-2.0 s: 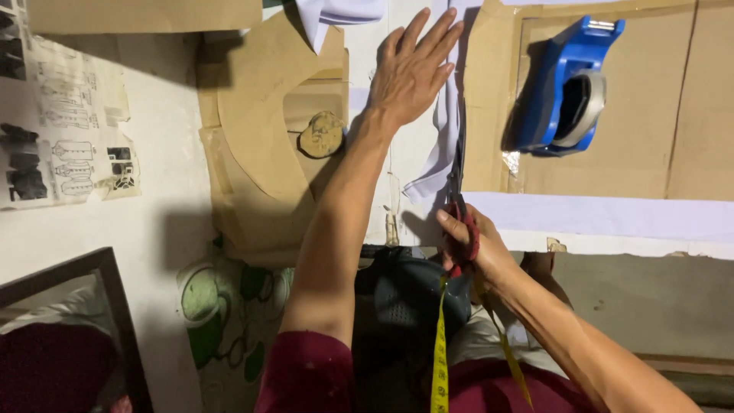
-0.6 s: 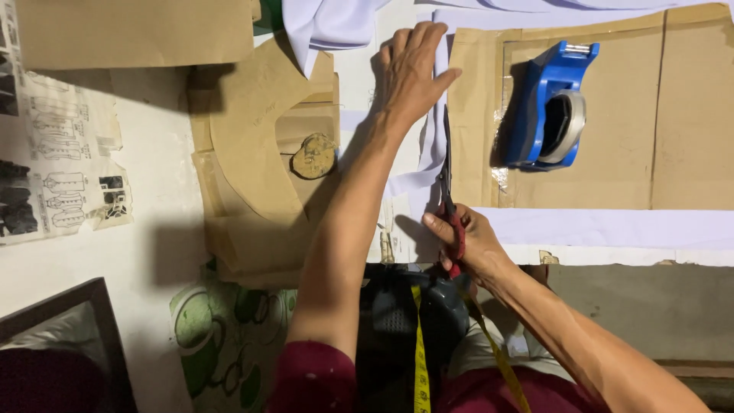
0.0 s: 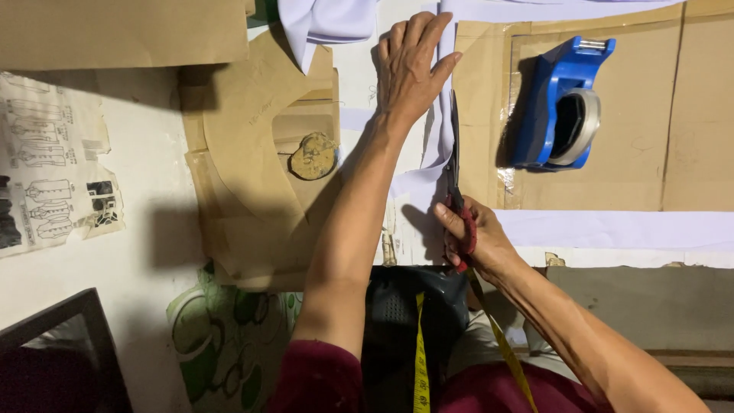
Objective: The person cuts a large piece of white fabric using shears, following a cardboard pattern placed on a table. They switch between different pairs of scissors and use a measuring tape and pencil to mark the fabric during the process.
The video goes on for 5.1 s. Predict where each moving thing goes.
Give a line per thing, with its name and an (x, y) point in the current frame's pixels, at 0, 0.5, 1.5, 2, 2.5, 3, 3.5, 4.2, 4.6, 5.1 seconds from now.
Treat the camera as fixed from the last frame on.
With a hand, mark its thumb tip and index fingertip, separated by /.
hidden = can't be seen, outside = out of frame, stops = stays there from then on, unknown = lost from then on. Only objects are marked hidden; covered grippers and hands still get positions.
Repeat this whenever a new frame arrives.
red-handled shears: (454, 186) (456, 178) (453, 165) (456, 154) (456, 149) (454, 152) (453, 138) (455, 129) (456, 131) (457, 125)
narrow white fabric strip: (438, 140) (439, 139) (436, 132) (437, 124) (437, 122) (435, 121) (436, 116) (437, 110) (438, 110) (436, 103)
left hand: (457, 54)/(450, 17) (457, 55)/(453, 19) (456, 48)/(450, 21) (455, 31)/(443, 20) (453, 30)/(445, 18) (454, 27)/(445, 17) (454, 28)/(445, 16) (441, 21)/(446, 11) (440, 25)/outside (425, 15)/(425, 40)
right hand: (433, 208)/(457, 222) (434, 199)/(455, 209) (431, 189)/(443, 200) (444, 173)/(451, 194) (451, 164)/(449, 210) (431, 174)/(446, 186) (434, 160)/(450, 171) (433, 149)/(457, 166) (438, 154)/(463, 169) (438, 139)/(456, 157)

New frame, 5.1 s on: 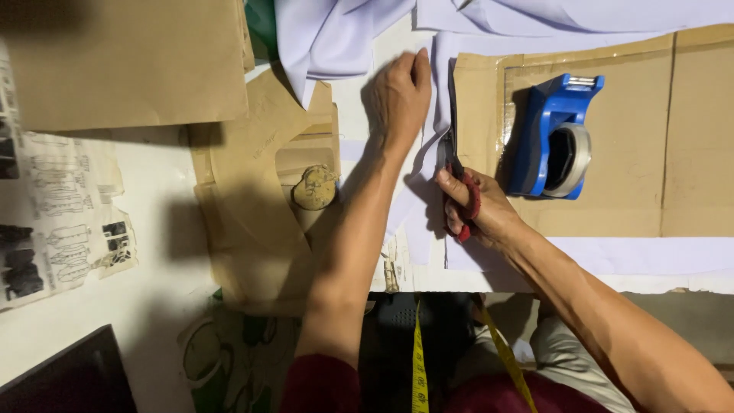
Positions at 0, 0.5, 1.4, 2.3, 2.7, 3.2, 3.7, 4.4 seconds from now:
red-handled shears: (454, 158) (457, 145) (452, 136) (453, 126) (452, 106) (454, 99) (460, 153) (646, 398)
narrow white fabric strip: (435, 134) (430, 128) (431, 123) (431, 127) (426, 141) (424, 144) (403, 140) (406, 166)
left hand: (421, 54)/(422, 76) (440, 84)/(438, 89) (436, 88)/(436, 90) (441, 88)/(438, 90) (437, 88)/(437, 90) (437, 89)/(438, 88) (387, 106)/(383, 108) (378, 187)/(397, 153)
right hand: (437, 173)/(455, 188) (435, 154)/(449, 180) (427, 150)/(447, 169) (425, 141)/(450, 158) (427, 117)/(442, 132) (425, 109)/(438, 126) (433, 198)/(437, 173) outside

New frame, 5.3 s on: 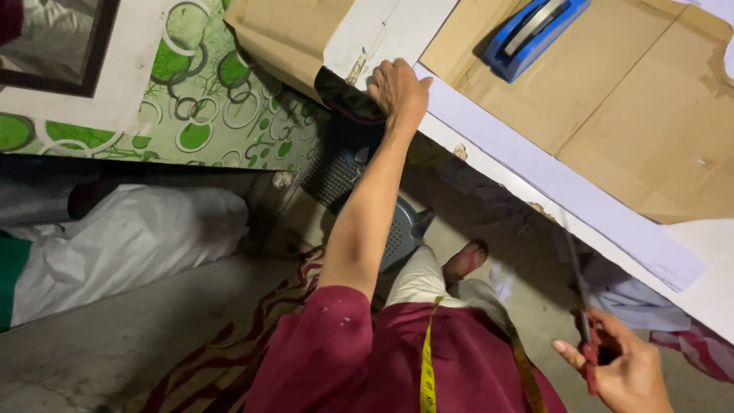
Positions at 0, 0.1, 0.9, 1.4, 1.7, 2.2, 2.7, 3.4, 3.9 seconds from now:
red-handled shears: (583, 305) (575, 293) (479, 103) (501, 102) (496, 93) (498, 93) (503, 104) (501, 100) (630, 100)
left hand: (430, 80)/(405, 71) (427, 80)/(417, 82) (417, 69)/(414, 65) (411, 66)/(415, 59) (414, 76)/(418, 60) (412, 71)/(417, 61) (404, 56)/(414, 57) (405, 57)/(417, 56) (433, 34)/(426, 30)
right hand: (562, 348)/(581, 319) (552, 334)/(572, 303) (483, 127)/(495, 129) (516, 122)/(512, 126) (508, 116)/(503, 114) (505, 119)/(510, 112) (519, 126)/(513, 118) (499, 126)/(515, 115) (630, 150)/(615, 116)

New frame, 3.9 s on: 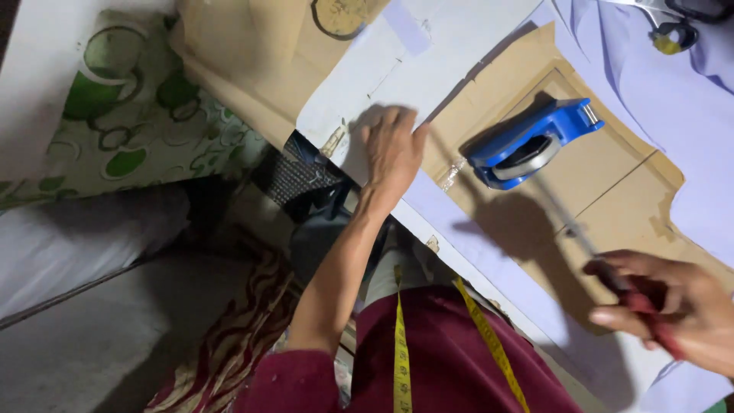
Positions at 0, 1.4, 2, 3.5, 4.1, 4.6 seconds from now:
red-handled shears: (602, 266) (605, 92) (600, 97) (572, 112) (573, 123) (617, 123)
left hand: (425, 128)/(417, 118) (483, 90)/(466, 92) (480, 93)/(467, 83) (471, 90)/(476, 91) (471, 85)/(477, 89) (477, 87)/(478, 80)
right hand: (595, 320)/(586, 272) (595, 129)/(613, 125) (591, 135)/(613, 132) (568, 133)/(568, 140) (595, 129)/(575, 145) (616, 163)/(617, 145)

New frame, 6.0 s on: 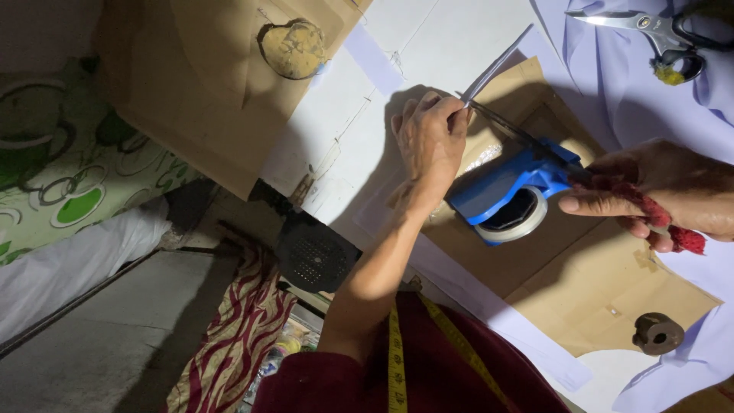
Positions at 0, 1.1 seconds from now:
right hand: (581, 192)/(577, 195) (605, 160)/(582, 194)

